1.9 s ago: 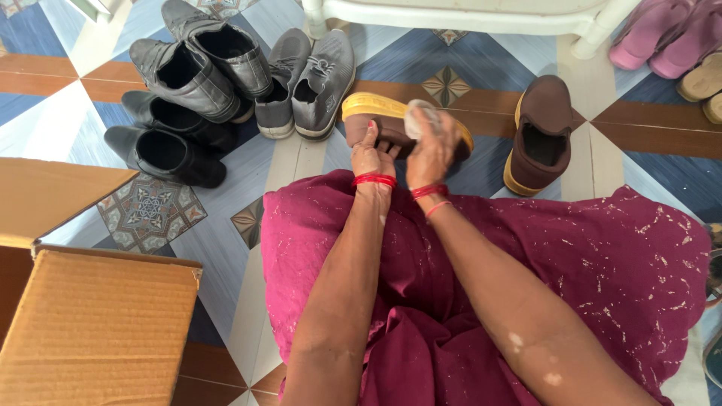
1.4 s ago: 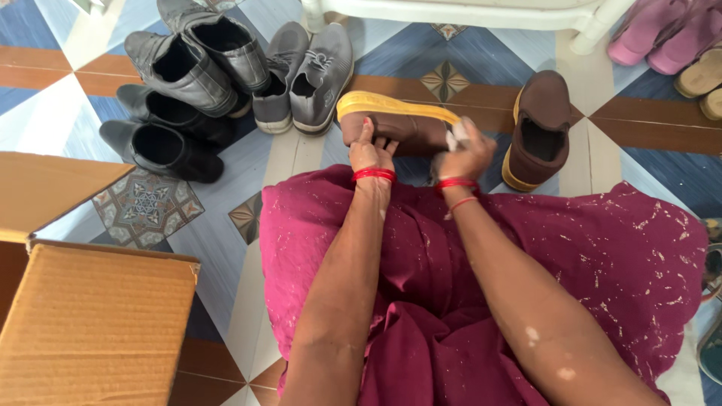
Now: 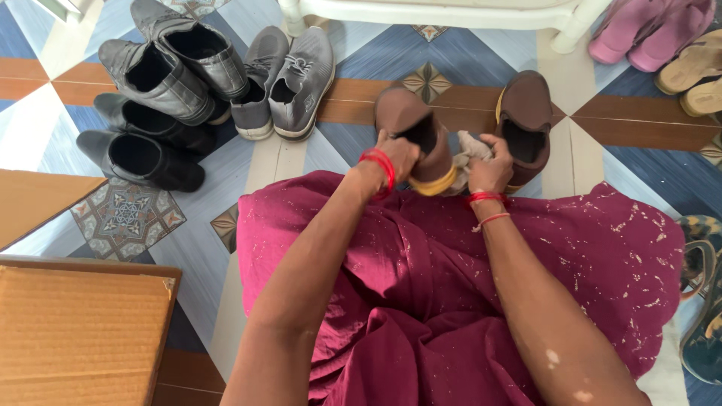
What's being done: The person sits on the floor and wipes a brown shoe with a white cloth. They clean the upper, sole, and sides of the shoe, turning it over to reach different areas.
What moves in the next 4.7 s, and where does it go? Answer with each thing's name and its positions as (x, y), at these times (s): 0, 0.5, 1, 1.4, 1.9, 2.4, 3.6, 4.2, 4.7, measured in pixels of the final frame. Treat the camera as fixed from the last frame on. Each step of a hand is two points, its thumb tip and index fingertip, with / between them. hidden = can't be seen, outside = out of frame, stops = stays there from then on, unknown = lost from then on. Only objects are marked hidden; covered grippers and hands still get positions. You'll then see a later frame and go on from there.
brown slip-on shoe with yellow sole: (415, 138) (402, 139) (398, 150) (401, 148) (401, 149) (401, 143) stops
white cloth: (468, 156) (436, 96) (379, 91) (364, 119) (374, 109) (405, 83) (434, 142) (385, 134) hidden
left hand: (407, 160)/(411, 164) (391, 155)/(372, 135) (380, 148)/(365, 138) (378, 147)/(365, 146) (376, 146)/(367, 145) (375, 146)/(368, 147) (375, 140)/(373, 145) (391, 152)/(376, 149) (386, 147)/(373, 148)
right hand: (475, 158)/(483, 138) (445, 89)/(444, 66) (389, 96)/(374, 82) (370, 116)/(362, 118) (379, 108)/(368, 112) (411, 77)/(397, 76) (433, 146)/(432, 126) (399, 148)/(388, 137) (402, 169)/(393, 166)

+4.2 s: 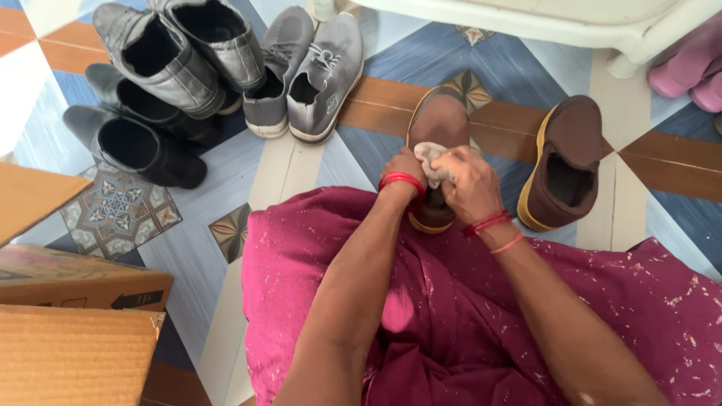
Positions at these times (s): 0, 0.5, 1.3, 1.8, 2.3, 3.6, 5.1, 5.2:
brown slip-on shoe with yellow sole: (438, 152) (438, 156) (442, 154) (439, 154) (441, 153) (444, 154) (451, 187) (443, 175)
white cloth: (432, 161) hidden hidden hidden hidden hidden (482, 180) (452, 170)
left hand: (422, 166)/(405, 159) (419, 161)/(402, 159) (414, 169)/(407, 164) (412, 166)/(404, 162) (413, 165)/(405, 161) (411, 165)/(410, 165) (427, 148)/(438, 148) (406, 143)/(413, 146)
right hand: (446, 179)/(436, 167) (439, 194)/(429, 189) (439, 195)/(428, 191) (433, 177)/(426, 172) (438, 174)/(429, 171) (446, 195)/(433, 198) (501, 186)/(496, 161) (469, 184)/(459, 156)

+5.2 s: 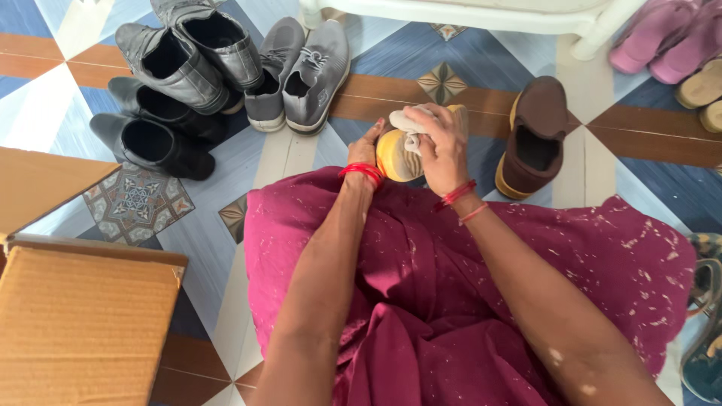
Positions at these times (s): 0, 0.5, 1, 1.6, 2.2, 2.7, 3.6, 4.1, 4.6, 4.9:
brown slip-on shoe with yellow sole: (415, 149) (416, 144) (421, 140) (414, 143) (424, 136) (422, 133) (414, 128) (413, 132) (411, 141) (409, 142)
white cloth: (408, 127) (414, 116) (447, 98) (400, 113) (374, 123) (376, 126) (407, 146) (404, 126) (464, 130) (460, 132)
left hand: (380, 122)/(388, 126) (375, 124)/(382, 125) (372, 123)/(380, 129) (377, 121)/(384, 126) (387, 126)/(395, 128) (383, 124)/(400, 124) (368, 131)/(383, 120) (362, 145)/(376, 137) (359, 156)/(367, 150) (357, 156)/(365, 150)
right hand: (424, 140)/(411, 113) (420, 120)/(404, 113) (455, 106)/(438, 92) (405, 113)/(394, 109) (371, 150)/(361, 135) (371, 160)/(360, 147) (409, 161)/(404, 153) (414, 143)/(403, 121) (468, 139)/(474, 111) (464, 141)/(469, 116)

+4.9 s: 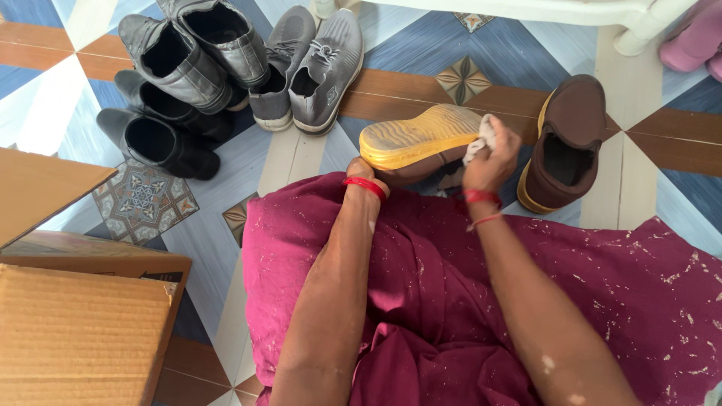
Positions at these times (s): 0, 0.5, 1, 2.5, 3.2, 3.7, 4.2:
brown slip-on shoe with yellow sole: (424, 142) (425, 142) (428, 144) (434, 125) (434, 137) stops
white cloth: (481, 139) (480, 148) (488, 148) (486, 163) (425, 112) (442, 84) (428, 104)
left hand: (368, 158)/(377, 151) (367, 157)/(377, 150) (369, 158)/(379, 152) (464, 161)/(449, 146) (407, 146)/(398, 137) (411, 147)/(402, 142) (410, 149)/(402, 143)
right hand: (486, 148)/(492, 120) (485, 151)/(493, 127) (493, 130)/(494, 116) (499, 155)/(497, 136) (438, 126)/(418, 115) (450, 99)/(433, 86) (446, 109)/(424, 109)

